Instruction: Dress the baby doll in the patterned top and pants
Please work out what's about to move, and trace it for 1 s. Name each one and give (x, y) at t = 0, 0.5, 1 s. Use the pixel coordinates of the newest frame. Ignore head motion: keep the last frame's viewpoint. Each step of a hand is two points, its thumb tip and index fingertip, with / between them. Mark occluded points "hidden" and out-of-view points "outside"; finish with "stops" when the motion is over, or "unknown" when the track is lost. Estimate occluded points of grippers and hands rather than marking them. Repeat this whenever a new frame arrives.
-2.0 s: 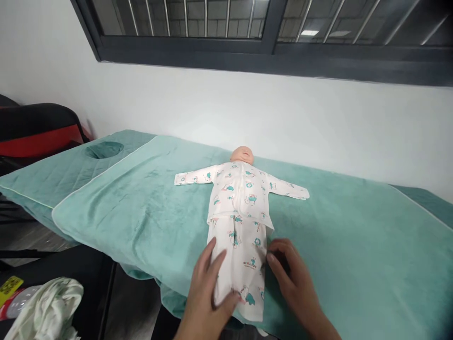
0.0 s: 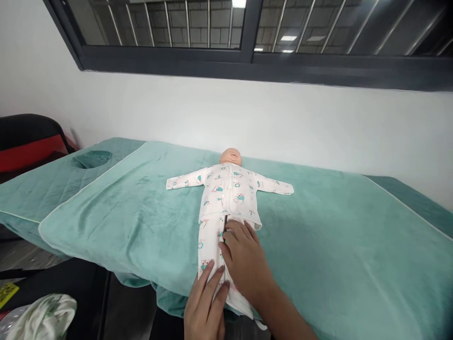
left hand: (216, 298)/(230, 288) (214, 284)/(221, 263) (198, 295)/(201, 280)
right hand: (225, 241)/(220, 240) (229, 252)/(217, 240) (244, 316)/(235, 301)

